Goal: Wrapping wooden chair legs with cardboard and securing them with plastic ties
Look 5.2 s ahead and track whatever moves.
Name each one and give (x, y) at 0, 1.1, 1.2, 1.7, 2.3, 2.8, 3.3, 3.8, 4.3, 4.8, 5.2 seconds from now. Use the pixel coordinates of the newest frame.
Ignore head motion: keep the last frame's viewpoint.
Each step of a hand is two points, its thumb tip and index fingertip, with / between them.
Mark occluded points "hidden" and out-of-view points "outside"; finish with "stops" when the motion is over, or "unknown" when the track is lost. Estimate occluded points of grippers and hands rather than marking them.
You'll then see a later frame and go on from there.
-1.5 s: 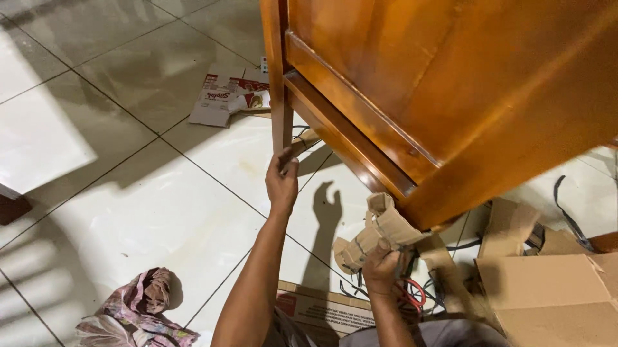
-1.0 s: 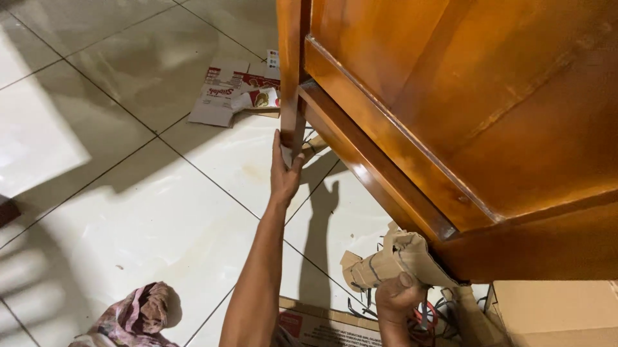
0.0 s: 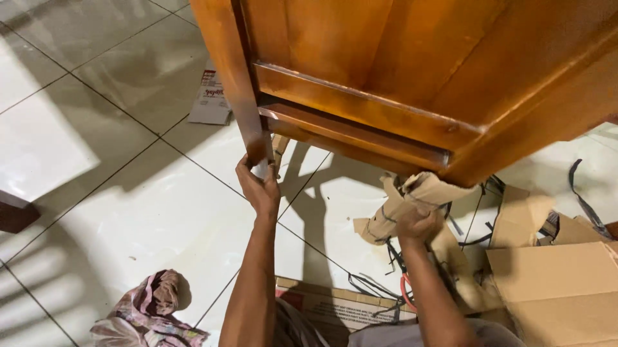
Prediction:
varnished wooden chair: (372, 87) (380, 88) (381, 86) (377, 96) (370, 90) (369, 105) (361, 114) stops
curled brown cardboard strip: (458, 270) (458, 270) (458, 270) (458, 270) (458, 270) (458, 270) (458, 270) (458, 270) (458, 270) (460, 248) (484, 234)
black plastic tie: (367, 285) (367, 285) (367, 285) (367, 285) (367, 285) (367, 285) (360, 245) (355, 255) (383, 271) (379, 273) (388, 274)
left hand: (272, 167)/(248, 155) (276, 174)/(270, 170) (285, 176)/(276, 171) (323, 214)/(306, 211) (343, 215)/(333, 200) (340, 222)/(322, 201) (369, 261)/(372, 263) (367, 272)/(369, 275) (391, 288)/(396, 289) (380, 286)/(382, 284) (388, 287)/(390, 283)
right hand: (424, 212)/(425, 206) (414, 181)/(441, 184) (418, 176)/(442, 183) (440, 164)/(451, 161) (440, 143)/(447, 144) (423, 194)/(421, 198) (378, 271)/(378, 252) (376, 293)/(373, 292) (434, 288)/(442, 287) (450, 282)/(472, 274) (449, 260)/(462, 264)

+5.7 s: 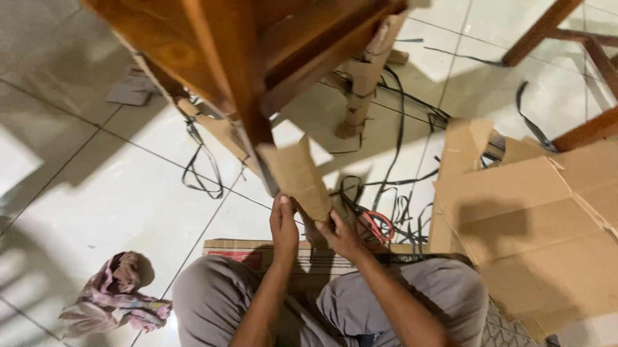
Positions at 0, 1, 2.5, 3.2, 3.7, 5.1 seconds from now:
varnished wooden chair: (246, 53) (246, 53) (245, 39) (248, 57) (251, 54) (248, 72)
curled brown cardboard strip: (299, 179) (270, 155) (268, 157) (291, 171) (292, 168) (287, 178)
black plastic tie: (331, 220) (309, 223) stops
left hand: (284, 198)/(289, 186) (281, 154)/(263, 148) (287, 170)/(275, 163) (310, 178)/(270, 149) (305, 178)/(300, 169) (309, 180)/(268, 158)
right hand: (315, 220)/(319, 201) (250, 157)/(269, 126) (245, 157)/(247, 139) (273, 174)/(275, 155) (261, 172)/(295, 139) (324, 239)/(322, 236)

